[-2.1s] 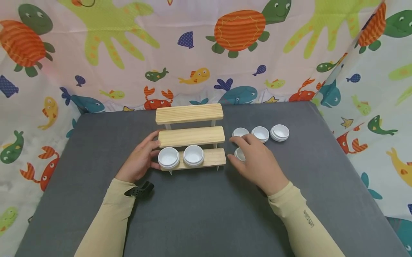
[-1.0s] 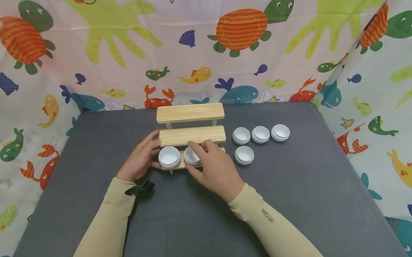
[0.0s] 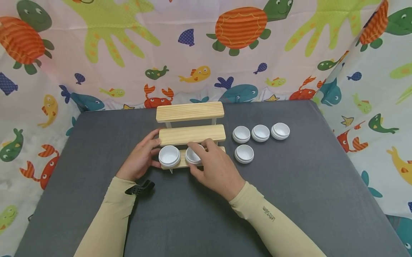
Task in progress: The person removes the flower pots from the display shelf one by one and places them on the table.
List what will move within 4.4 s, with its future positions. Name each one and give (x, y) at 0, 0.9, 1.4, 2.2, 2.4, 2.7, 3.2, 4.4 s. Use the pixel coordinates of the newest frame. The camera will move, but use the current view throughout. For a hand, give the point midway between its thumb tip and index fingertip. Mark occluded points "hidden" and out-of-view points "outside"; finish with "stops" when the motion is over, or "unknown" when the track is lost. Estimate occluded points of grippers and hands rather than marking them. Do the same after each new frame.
small white flower pot: (194, 155) (211, 154) (233, 150) (260, 146) (262, 147) (263, 147) stops
right hand: (192, 154) (210, 152) (232, 148) (259, 145) (261, 146) (262, 146) (264, 147) (264, 149)

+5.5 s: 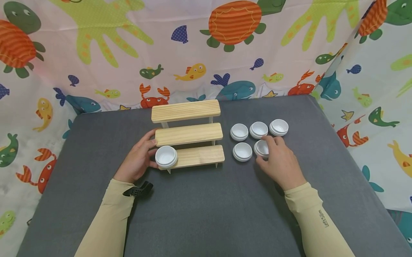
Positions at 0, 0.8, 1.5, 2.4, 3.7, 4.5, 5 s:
small white flower pot: (166, 156) (166, 156) (165, 156) (165, 156) (167, 158) (195, 154) (224, 148)
right hand: (263, 147) (240, 135) (164, 154) (163, 155) (165, 157) (193, 153) (221, 147)

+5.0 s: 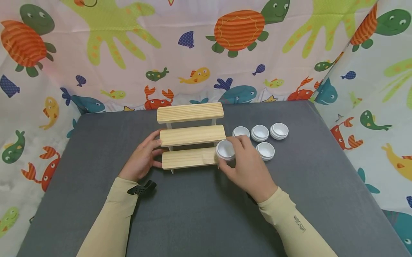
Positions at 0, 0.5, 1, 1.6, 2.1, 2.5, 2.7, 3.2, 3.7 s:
small white flower pot: (226, 150) (250, 147) (269, 143) (285, 144) (286, 145) stops
right hand: (225, 150) (249, 145) (267, 142) (283, 143) stops

